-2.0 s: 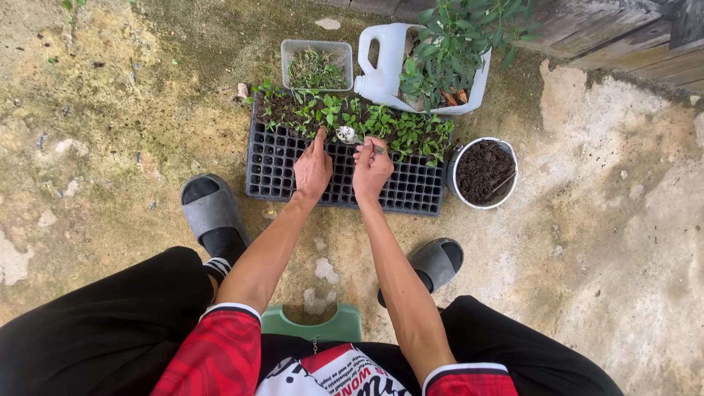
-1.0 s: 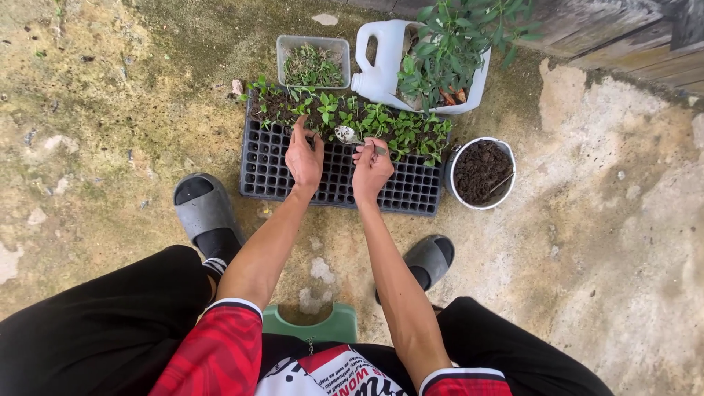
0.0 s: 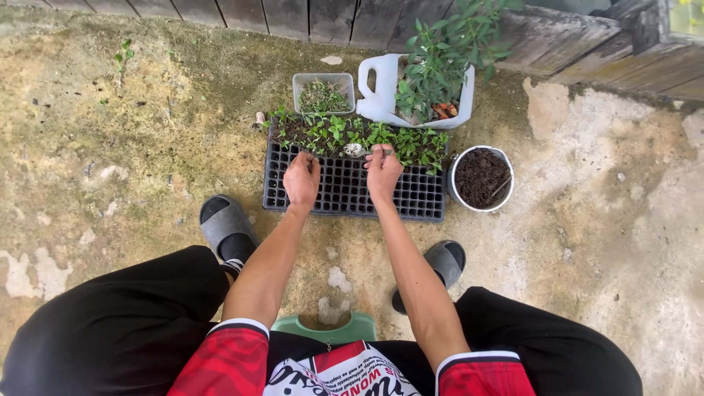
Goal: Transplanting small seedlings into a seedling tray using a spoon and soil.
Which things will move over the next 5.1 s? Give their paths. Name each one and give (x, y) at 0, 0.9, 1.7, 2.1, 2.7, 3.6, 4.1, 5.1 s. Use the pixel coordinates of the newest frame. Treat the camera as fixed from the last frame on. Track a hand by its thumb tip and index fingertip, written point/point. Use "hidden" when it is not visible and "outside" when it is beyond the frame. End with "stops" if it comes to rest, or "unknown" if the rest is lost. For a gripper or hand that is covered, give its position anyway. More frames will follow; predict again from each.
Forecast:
metal spoon: (367, 152) (373, 178) (398, 179) (487, 193) hidden hidden hidden hidden
left hand: (316, 162)/(313, 163) (300, 198)/(298, 201) (311, 198)/(311, 199) (415, 189)/(415, 190) (403, 136)/(403, 134) (296, 113)/(300, 110) (306, 102)/(293, 97) (300, 82)/(302, 85)
right hand: (378, 148)/(371, 150) (385, 175)/(377, 175) (410, 179)/(404, 177) (498, 198)/(492, 194) (491, 159)/(496, 160) (317, 113)/(319, 113) (321, 96)/(319, 95) (313, 93)/(311, 77)

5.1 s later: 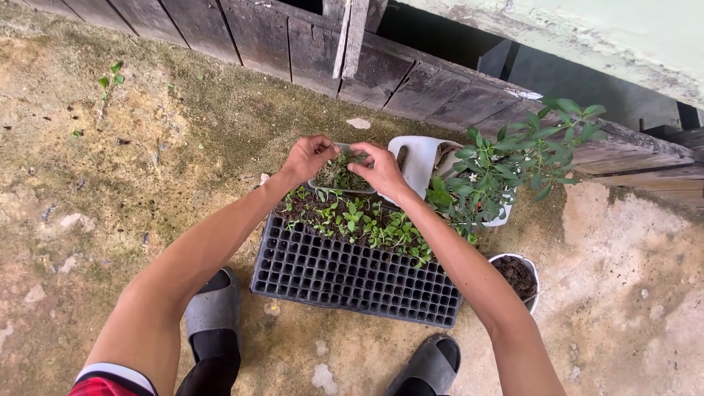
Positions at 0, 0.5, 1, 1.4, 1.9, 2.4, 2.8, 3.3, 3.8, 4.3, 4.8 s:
small green seedling: (342, 162) (347, 161) (372, 163) (389, 221) (371, 264) (370, 266) (367, 268) (376, 260) (378, 254) (427, 272) (456, 282)
left hand: (335, 153)/(336, 156) (338, 159)/(332, 168) (360, 166)/(363, 148) (371, 227)/(390, 214) (366, 263)/(354, 236) (370, 282)/(375, 256) (364, 280)/(373, 251) (389, 275)/(370, 235) (378, 262)/(373, 244) (427, 275)/(427, 261) (454, 284)/(455, 271)
right hand: (348, 169)/(348, 149) (357, 162)/(355, 158) (375, 169)/(372, 166) (392, 229)/(388, 224) (388, 275)/(383, 267) (370, 268)/(372, 256) (379, 266)/(380, 259) (380, 260)/(385, 248) (457, 261)/(453, 255) (491, 304)/(496, 303) (510, 285)/(507, 283)

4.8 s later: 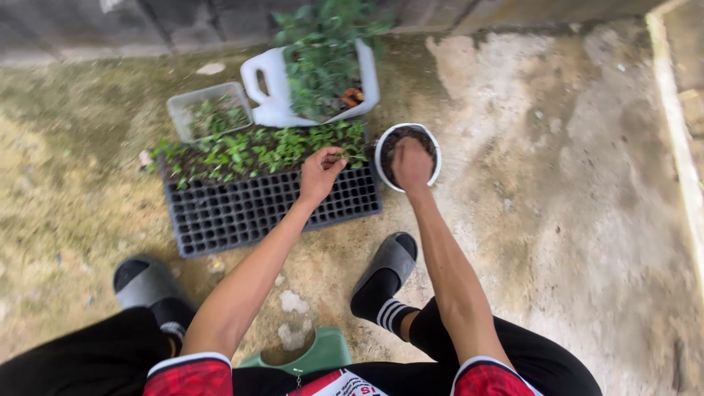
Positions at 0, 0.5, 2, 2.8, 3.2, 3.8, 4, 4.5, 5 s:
metal spoon: (409, 154) (270, 167) (229, 181) (228, 184) (223, 182) (221, 184) (220, 186) (231, 180) (224, 176)
small green seedling: (345, 158) (231, 180) (215, 183) (210, 184) (208, 186) stops
left hand: (343, 160)/(342, 150) (231, 182)/(229, 179) (214, 192)/(210, 185) (209, 192)/(198, 178) (206, 193)/(195, 178) (208, 188)/(195, 178) (207, 187)/(194, 178) (198, 187)/(190, 177) (200, 190)/(193, 180)
right hand: (400, 145)/(400, 145) (277, 156)/(272, 164) (224, 179)/(223, 182) (225, 182)/(225, 184) (224, 179)/(223, 181) (220, 188)/(215, 183) (221, 191)/(216, 188) (231, 177)/(229, 181) (229, 173)/(225, 177)

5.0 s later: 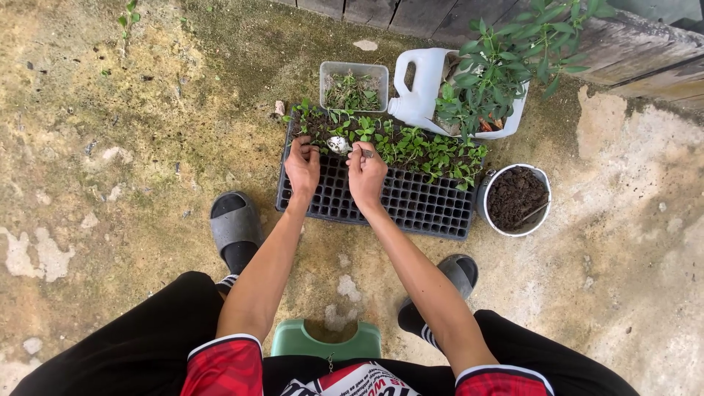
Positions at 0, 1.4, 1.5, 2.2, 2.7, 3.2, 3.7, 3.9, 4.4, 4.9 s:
metal spoon: (351, 150) (341, 155) (341, 153) (340, 174) (335, 164) (342, 162) (331, 149) (335, 153) (333, 167) (345, 161)
left hand: (314, 151)/(311, 140) (314, 151)/(311, 135) (313, 151)/(311, 134) (309, 149)/(308, 129) (311, 150)/(311, 128) (314, 149)/(315, 130) (313, 150)/(314, 129) (313, 147)/(314, 128) (310, 140)/(316, 124) (311, 142)/(312, 129)
right hand: (357, 149)/(351, 151) (343, 153)/(340, 158) (343, 151)/(341, 158) (339, 174)/(337, 172) (335, 165)/(336, 167) (348, 161)/(346, 162) (328, 152)/(330, 153) (334, 154)/(332, 161) (328, 162)/(326, 163) (346, 156)/(342, 162)

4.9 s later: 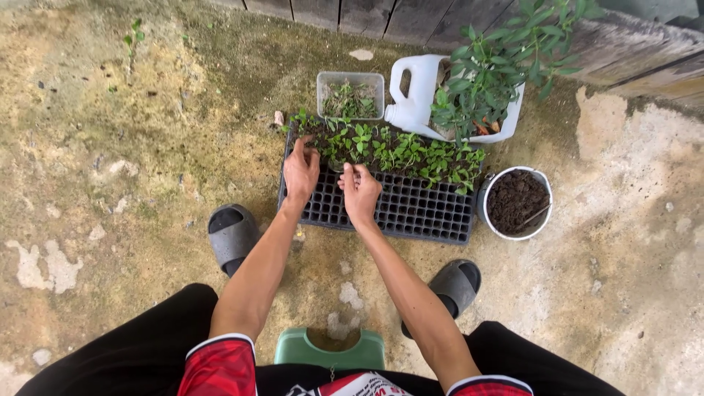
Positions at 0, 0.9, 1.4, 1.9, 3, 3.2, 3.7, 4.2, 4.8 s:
metal spoon: (347, 171) (347, 175) (337, 171) (341, 169) (355, 177) (358, 177) (412, 185) (524, 212) (511, 209)
left hand: (313, 152)/(314, 139) (318, 154)/(307, 142) (315, 161)/(307, 146) (318, 162)/(308, 144) (319, 160)/(310, 147) (314, 164)/(307, 153) (374, 187)/(371, 190) (433, 207)/(436, 206) (491, 209)/(499, 196)
right hand: (347, 165)/(343, 171) (348, 170)/(342, 176) (342, 169)/(336, 172) (344, 167)/(340, 169) (361, 173)/(355, 177) (366, 173)/(360, 176) (428, 185)/(416, 185) (540, 217)/(531, 212) (528, 211)/(517, 213)

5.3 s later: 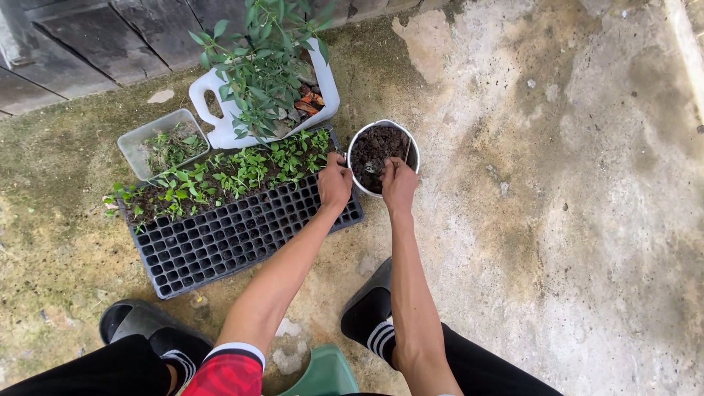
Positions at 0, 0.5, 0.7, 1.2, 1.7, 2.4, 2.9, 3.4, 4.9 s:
metal spoon: (381, 168) (380, 170) (380, 170) (397, 164) (282, 179) (151, 238) (143, 244) (145, 240) (135, 240)
left hand: (346, 171)/(342, 160) (346, 172)/(341, 162) (347, 170)/(342, 161) (330, 174)/(328, 164) (216, 215)/(214, 206) (154, 262)/(149, 254) (171, 259)/(149, 238) (167, 256)/(141, 235) (160, 261)/(139, 244)
right hand: (391, 161)/(384, 164) (378, 163)/(373, 166) (385, 163)/(377, 164) (413, 161)/(402, 161) (297, 170)/(284, 172) (152, 235)/(150, 231) (140, 241)/(137, 237) (143, 241)/(141, 236) (136, 235)/(144, 241)

